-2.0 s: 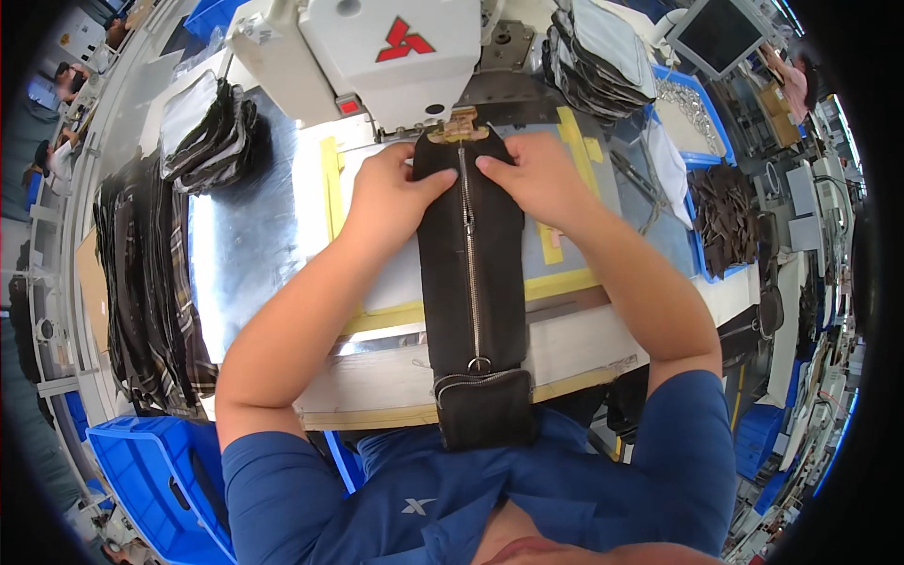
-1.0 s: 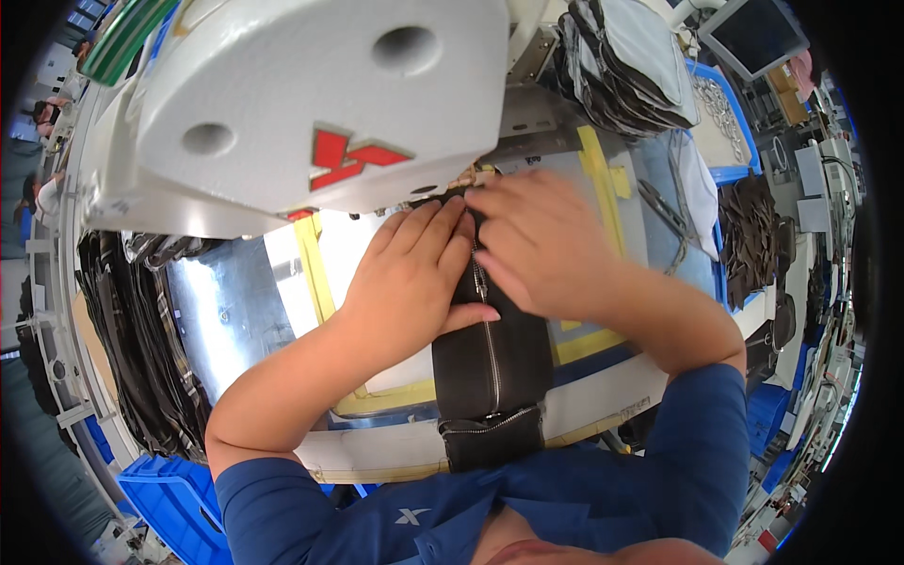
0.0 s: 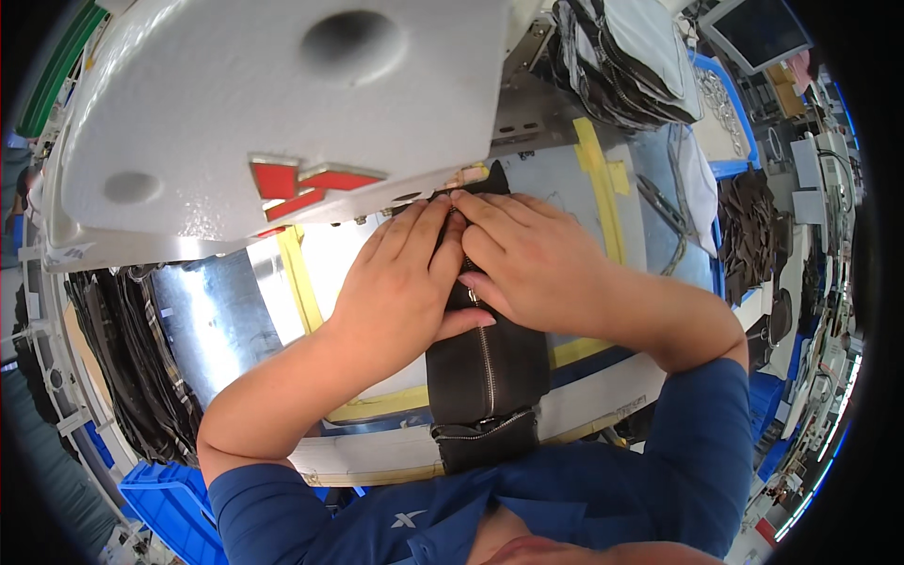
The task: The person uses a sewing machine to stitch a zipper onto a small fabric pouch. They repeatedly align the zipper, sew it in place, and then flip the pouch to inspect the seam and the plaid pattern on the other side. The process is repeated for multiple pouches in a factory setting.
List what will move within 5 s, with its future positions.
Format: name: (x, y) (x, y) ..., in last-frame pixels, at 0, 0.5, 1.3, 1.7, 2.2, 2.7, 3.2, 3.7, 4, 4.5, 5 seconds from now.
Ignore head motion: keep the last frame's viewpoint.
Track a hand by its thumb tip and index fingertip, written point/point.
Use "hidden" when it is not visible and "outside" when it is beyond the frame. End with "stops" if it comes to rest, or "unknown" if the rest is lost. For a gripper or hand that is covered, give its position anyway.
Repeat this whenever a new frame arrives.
long black zippered fabric panel: (486, 343) (485, 344) (480, 347) (467, 342) (466, 331) (491, 333) (491, 337) (490, 345) (489, 346) (489, 341) (488, 338)
small dark leather tab: hidden hidden hidden hidden hidden hidden (463, 202) (455, 213) (446, 211) (441, 208) (441, 206)
left hand: (476, 318)/(456, 224) (477, 318)/(454, 221) (467, 310)/(452, 219) (459, 302)/(445, 217) (452, 306)/(438, 211) (474, 316)/(460, 230) (483, 331)/(475, 259) (477, 334)/(472, 261) (475, 333)/(463, 249) (470, 333)/(450, 236) (468, 331)/(447, 228)
right hand: (472, 277)/(471, 235) (472, 278)/(468, 228) (462, 273)/(458, 225) (452, 271)/(448, 227) (691, 173)/(688, 161) (686, 169)/(684, 160) (470, 203)/(475, 186) (482, 236)/(470, 213) stops

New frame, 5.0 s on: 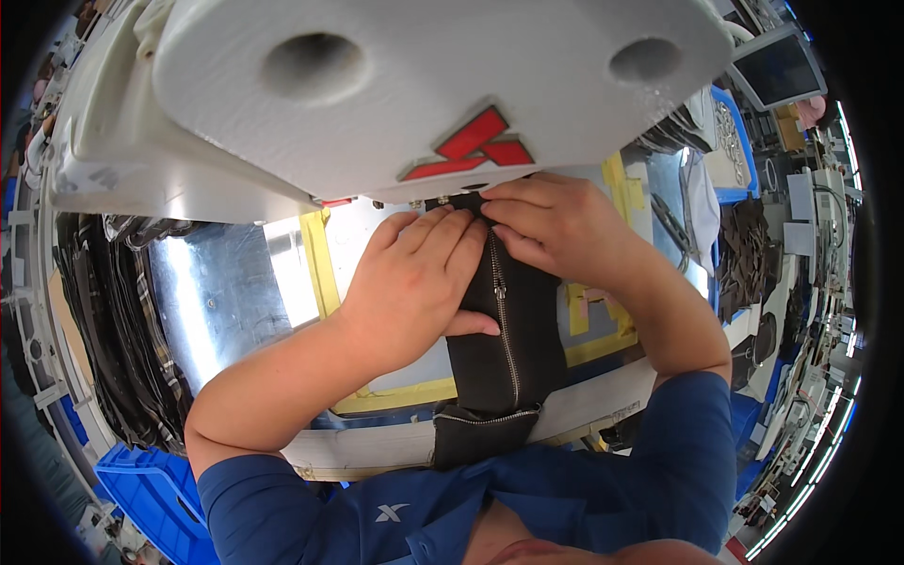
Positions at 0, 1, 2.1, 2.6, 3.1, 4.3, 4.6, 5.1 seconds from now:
long black zippered fabric panel: (507, 336) (507, 337) (504, 338) (507, 335) (481, 337) (472, 342) (468, 339) (487, 329)
left hand: (486, 328)/(477, 224) (483, 320)/(472, 221) (486, 321)/(471, 223) (492, 316)/(474, 224) (477, 304)/(442, 222) (469, 309)/(435, 223) (467, 314)/(440, 218) (476, 300)/(463, 220)
right hand: (505, 233)/(492, 211) (514, 248)/(500, 218) (513, 244)/(501, 224) (517, 238)/(502, 218) (487, 231)/(478, 211) (475, 244)/(464, 215) (476, 245)/(461, 217) (720, 115)/(722, 110)

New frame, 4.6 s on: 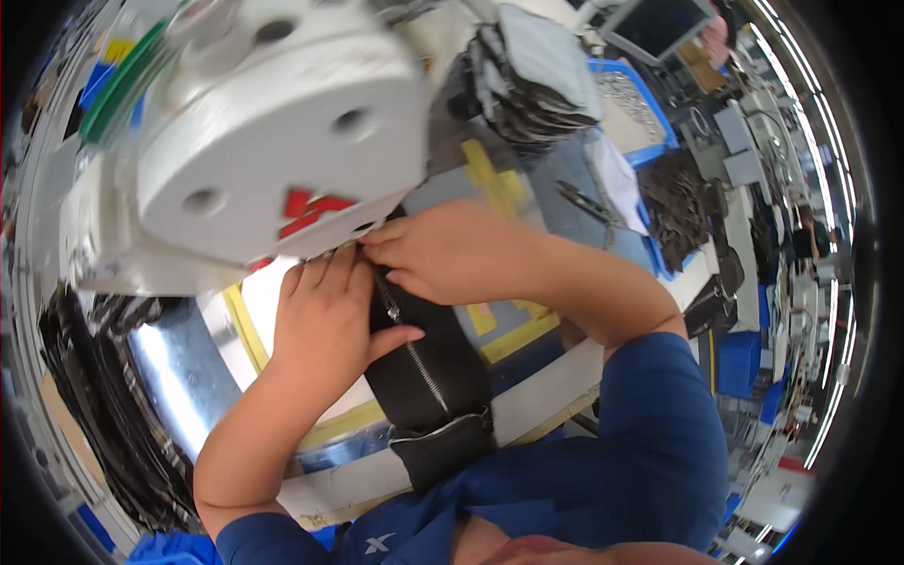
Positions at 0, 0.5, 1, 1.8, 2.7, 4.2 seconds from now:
long black zippered fabric panel: (418, 360) (434, 348) (432, 346) (446, 347) stops
left hand: (412, 339)/(364, 261) (417, 324)/(385, 258) (408, 330)/(379, 261) (422, 337)/(412, 283) (423, 331)/(404, 258) (418, 326)/(397, 251)
right hand: (400, 276)/(384, 255) (610, 84)/(613, 79) (604, 93)/(605, 82) (628, 110)/(623, 107) (421, 245)/(410, 238) (424, 247)/(409, 227)

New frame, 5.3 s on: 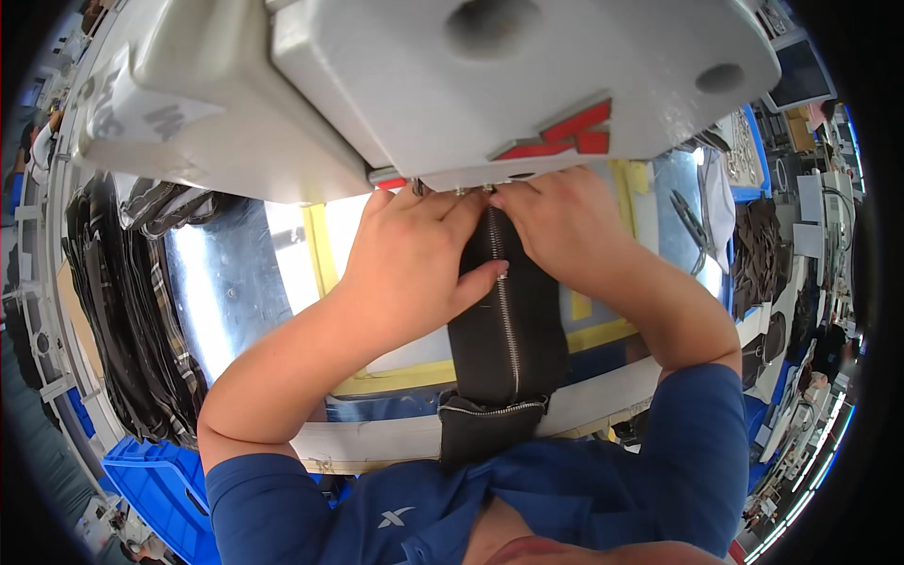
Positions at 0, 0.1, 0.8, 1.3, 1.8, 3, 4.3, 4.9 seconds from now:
long black zippered fabric panel: (507, 322) (508, 323) (502, 332) (502, 345) (500, 344) (492, 329) (511, 347) (511, 347)
small zippered pouch with grey lining: hidden hidden hidden hidden hidden hidden (518, 338) (486, 307)
left hand: (486, 271)/(474, 199) (489, 270)/(476, 198) (500, 303)/(469, 192) (497, 333)/(463, 193) (491, 329)/(462, 190) (485, 318)/(464, 184) (474, 346)/(497, 270) (435, 279)/(450, 257)
right hand: (514, 210)/(500, 189) (513, 213)/(499, 189) (492, 281)/(498, 193) (489, 293)/(497, 194) (488, 287)/(501, 189) (508, 329)/(515, 318) (560, 296)/(556, 279) (522, 272)/(522, 259)

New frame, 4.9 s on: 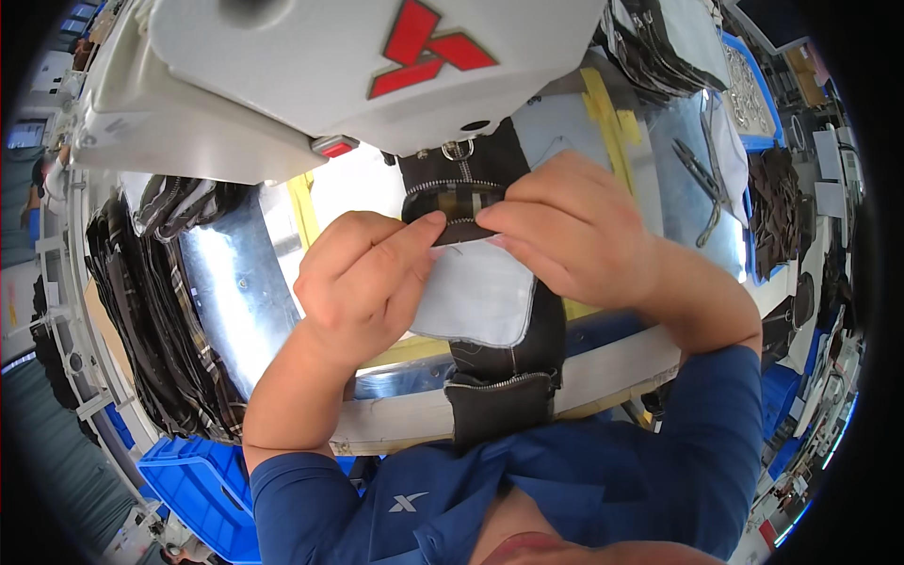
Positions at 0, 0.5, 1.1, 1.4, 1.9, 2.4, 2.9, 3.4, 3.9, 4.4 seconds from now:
small zippered pouch with grey lining: (472, 271) (480, 287) (478, 294) (478, 296) (473, 221) (473, 244) (463, 228) (440, 223) (445, 214) (465, 209)
left hand: (422, 248)/(429, 223) (448, 253)/(445, 226) (448, 254)/(452, 237) (445, 250)/(445, 236) (409, 172)/(404, 162) (429, 167)/(418, 151) (405, 150)/(402, 133) (401, 150)/(388, 126) (412, 145)/(397, 120) (409, 154)/(405, 130)

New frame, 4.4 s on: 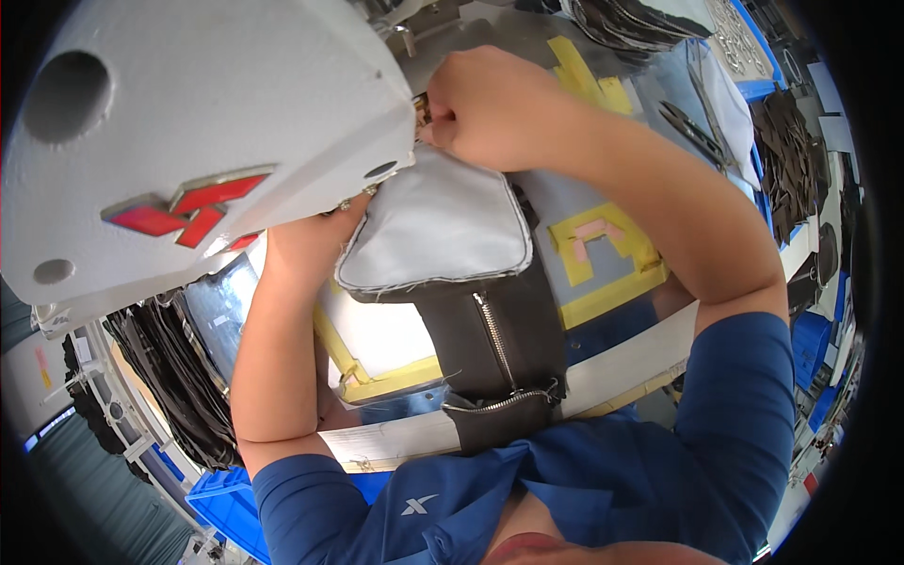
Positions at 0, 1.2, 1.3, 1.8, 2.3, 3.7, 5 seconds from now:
small zippered pouch with grey lining: (435, 226) (460, 203) (458, 205) (462, 226) (473, 229) (457, 219) (476, 213)
left hand: (368, 180)/(357, 156) (382, 186)/(377, 160) (377, 190)/(373, 166) (409, 317)/(380, 257) (439, 311)/(459, 210) (436, 313)/(424, 228) outside
right hand: (439, 133)/(450, 122) (453, 121)/(467, 114) (450, 122)/(465, 117) (448, 134)/(464, 123) (444, 123)/(462, 114) (448, 144)/(436, 117) (460, 119)/(441, 95)

